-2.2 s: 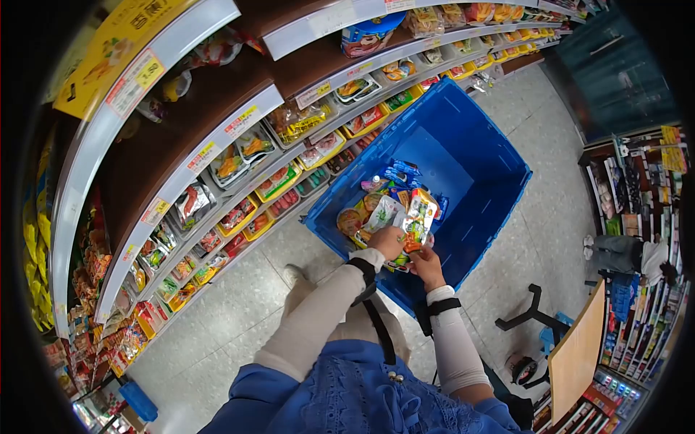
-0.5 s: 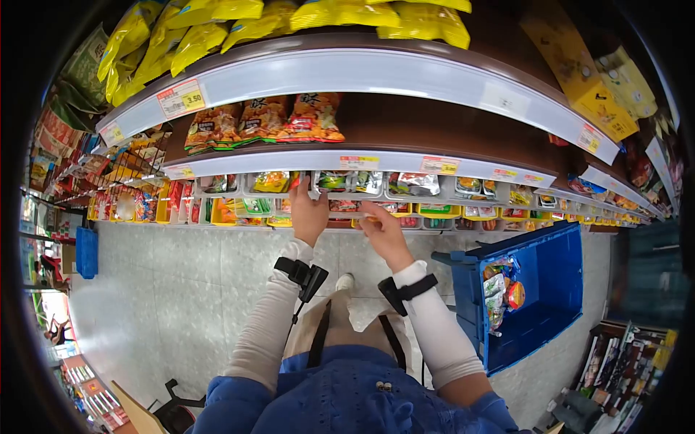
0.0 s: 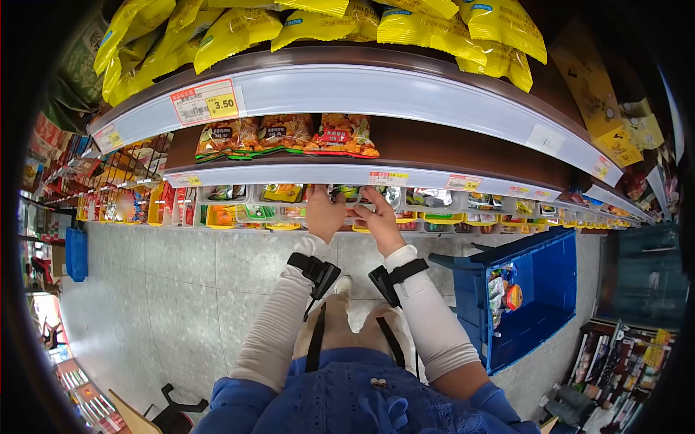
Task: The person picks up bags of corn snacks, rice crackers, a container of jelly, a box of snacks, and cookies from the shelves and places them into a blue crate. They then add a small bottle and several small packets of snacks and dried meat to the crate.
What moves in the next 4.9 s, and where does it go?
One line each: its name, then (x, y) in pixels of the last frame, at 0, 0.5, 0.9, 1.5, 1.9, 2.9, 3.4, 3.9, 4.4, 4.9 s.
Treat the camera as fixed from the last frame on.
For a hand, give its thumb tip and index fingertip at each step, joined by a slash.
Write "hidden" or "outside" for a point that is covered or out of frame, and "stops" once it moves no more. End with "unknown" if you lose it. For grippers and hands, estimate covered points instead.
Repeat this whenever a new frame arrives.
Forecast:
green and silver meat snack packet: (347, 194) (369, 209) (424, 247) (524, 304) (513, 307) (501, 301) (501, 301) hidden hidden hidden
clear plastic snack tray: (362, 195) (362, 195) (362, 195) (362, 195) (362, 195) (362, 195) (362, 195) (362, 195) (368, 195) (365, 221)
left hand: (339, 193)/(329, 178) (354, 218)/(352, 215) (401, 270)/(403, 258) (504, 316)/(506, 302) (499, 312)/(497, 303) (509, 299)/(507, 296) (444, 273)/(446, 263) (342, 208)/(343, 208) (339, 200)/(342, 203) (336, 253)/(342, 257)
right hand: (357, 205)/(367, 187) (384, 223)/(381, 216) (421, 275)/(423, 271) (515, 318)/(515, 315) (509, 315)/(508, 312) (505, 306)/(503, 300) (475, 290)/(473, 280) (382, 221)/(387, 213) (384, 212)/(387, 209) (389, 261)/(390, 264)

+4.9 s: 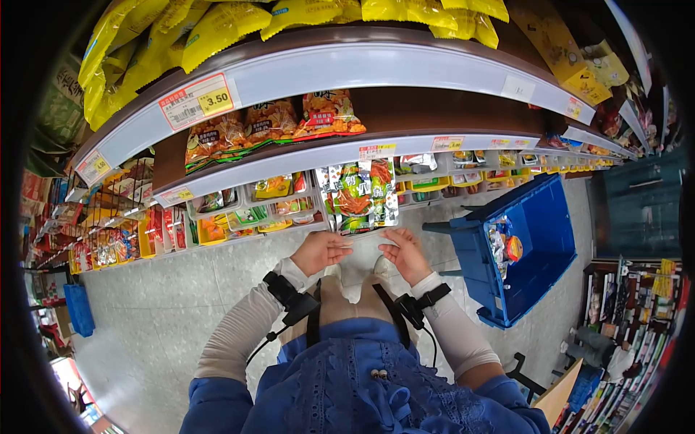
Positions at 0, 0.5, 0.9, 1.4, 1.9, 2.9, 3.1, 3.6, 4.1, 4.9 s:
clear plastic snack tray: (359, 199) (357, 202) (354, 201) (351, 197) (353, 187) (344, 170) stops
green and silver meat snack packets: (354, 195) (354, 195) (354, 195) (352, 205) (356, 186) (384, 197) (384, 199) (381, 199) (384, 197) (374, 194)
left hand: (339, 236)/(344, 238) (341, 247)/(343, 247) (341, 248)/(346, 247) (338, 245)/(343, 245) (335, 218)/(338, 217) (335, 176)/(333, 173) (332, 174)/(329, 170) (337, 183)/(336, 181) (354, 155)/(347, 151) (353, 203)/(352, 200)
right hand: (391, 232)/(393, 235) (406, 232)/(408, 234) (377, 214)/(389, 195) (366, 219)/(382, 201) (368, 194)/(372, 195) (400, 209)/(397, 208) (401, 212)/(398, 212) (396, 214)/(394, 215) (401, 211)/(401, 214) (396, 204)/(394, 204)

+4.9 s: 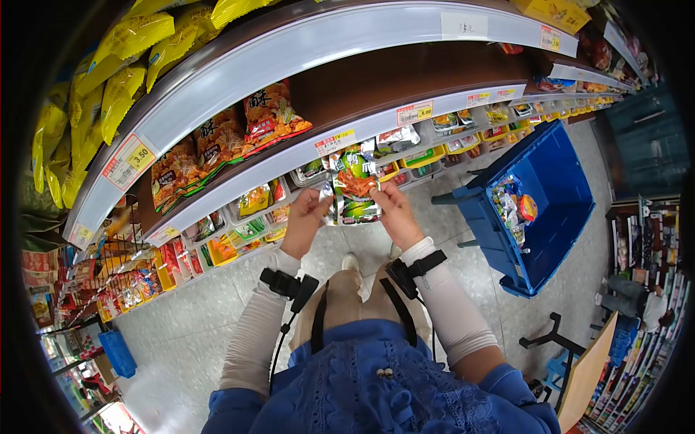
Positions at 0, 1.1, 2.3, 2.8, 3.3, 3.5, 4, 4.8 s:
green and silver meat snack packets: (354, 184) (519, 216) (509, 213) stops
white pouch with green and orange print: (465, 117) (465, 117) (465, 117) (465, 117) (467, 118) (468, 117) (473, 116) (488, 145)
left hand: (329, 201)/(328, 198) (520, 220)/(514, 218) (396, 248)/(395, 236) (434, 205)/(432, 198) (479, 150)/(475, 148) (474, 146)/(469, 146) (474, 141)/(470, 141) (495, 160)/(491, 153)
right hand: (375, 192)/(373, 192) (528, 227)/(529, 224) (473, 236)/(472, 225) (478, 168)/(476, 161) (478, 125)/(478, 116) (476, 123)/(476, 118) (478, 122)/(477, 115) (512, 160)/(513, 151)

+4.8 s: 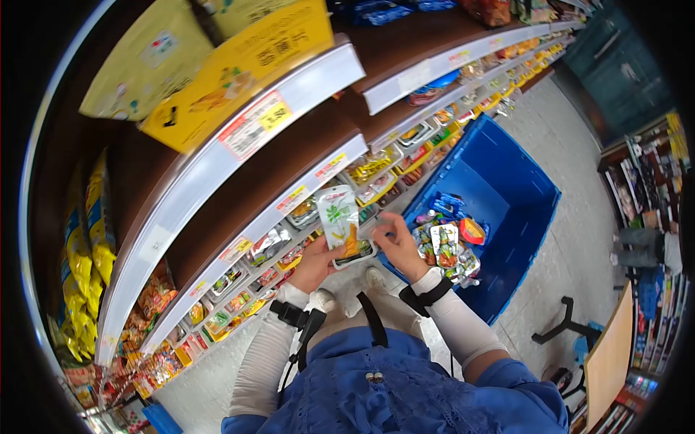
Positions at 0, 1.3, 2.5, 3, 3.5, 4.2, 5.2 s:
white pouch with green and orange print: (342, 226) (432, 244) (430, 237) (430, 237) hidden hidden hidden
white pouch with green and orange print: (303, 213) (303, 213) (304, 214) (352, 235) (442, 239) (442, 249) (428, 255)
left hand: (344, 248)/(346, 236) (413, 250)/(419, 242) (296, 224)/(290, 228) (348, 250)/(347, 236) (426, 249)/(427, 241) (434, 255)/(431, 251) (256, 347)/(252, 333)
right hand: (373, 234)/(382, 215) (424, 250)/(422, 239) (319, 206)/(318, 203) (370, 239)/(367, 244) (442, 245)/(446, 243) (442, 256)/(448, 255) (300, 317)/(298, 307)

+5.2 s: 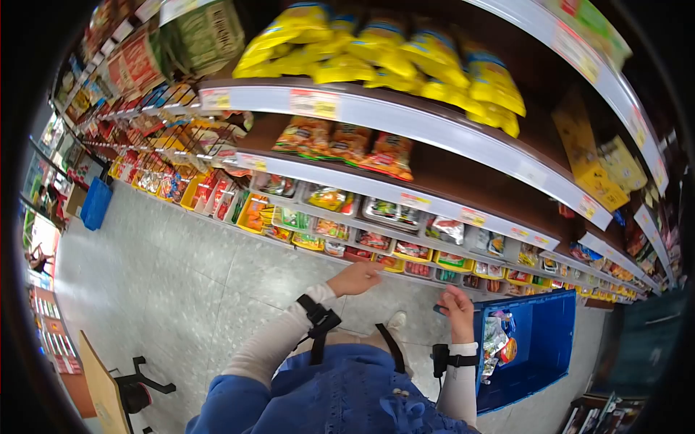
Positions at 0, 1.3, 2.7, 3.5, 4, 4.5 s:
yellow and silver snack packet: (328, 199) (322, 197) (405, 314) (515, 366) (505, 347) (492, 341)
left hand: (380, 281)/(384, 269) (320, 199)/(325, 193) (395, 316)/(396, 317) (514, 369)/(512, 363) (504, 349)/(498, 346) (499, 342)/(495, 337)
right hand: (448, 296)/(447, 288) (329, 199)/(333, 197) (401, 326)/(409, 318) (513, 372)/(517, 370) (508, 348)/(511, 350) (489, 346)/(489, 347)

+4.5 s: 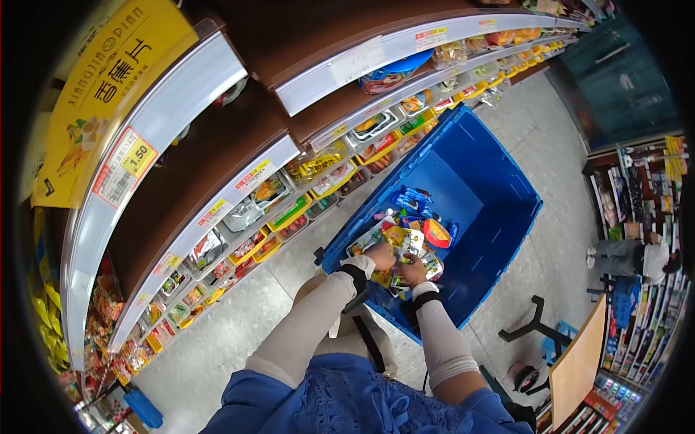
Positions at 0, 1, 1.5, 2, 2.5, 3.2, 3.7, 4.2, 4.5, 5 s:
yellow and silver snack packet: (394, 256) (379, 249) stops
yellow and silver snack packet: (152, 314) (152, 314) (154, 318) (156, 323) (169, 337) (343, 318) (413, 275) (409, 276) (398, 283) (398, 283)
left hand: (395, 261)/(390, 254) (186, 317)/(188, 306) (147, 317)/(148, 311) (147, 315)/(148, 309) (165, 338)/(171, 335) (334, 316)/(338, 306) (403, 294)/(398, 279) (398, 280)/(399, 273) (410, 270)/(413, 268) (280, 301)/(283, 287)
right hand: (396, 263)/(404, 256) (188, 325)/(185, 315) (152, 320)/(150, 309) (148, 309)/(147, 300) (176, 346)/(179, 343) (357, 322)/(354, 321) (418, 274)/(419, 277) (417, 278)/(418, 277) (412, 277)/(410, 270) (319, 307)/(319, 294)

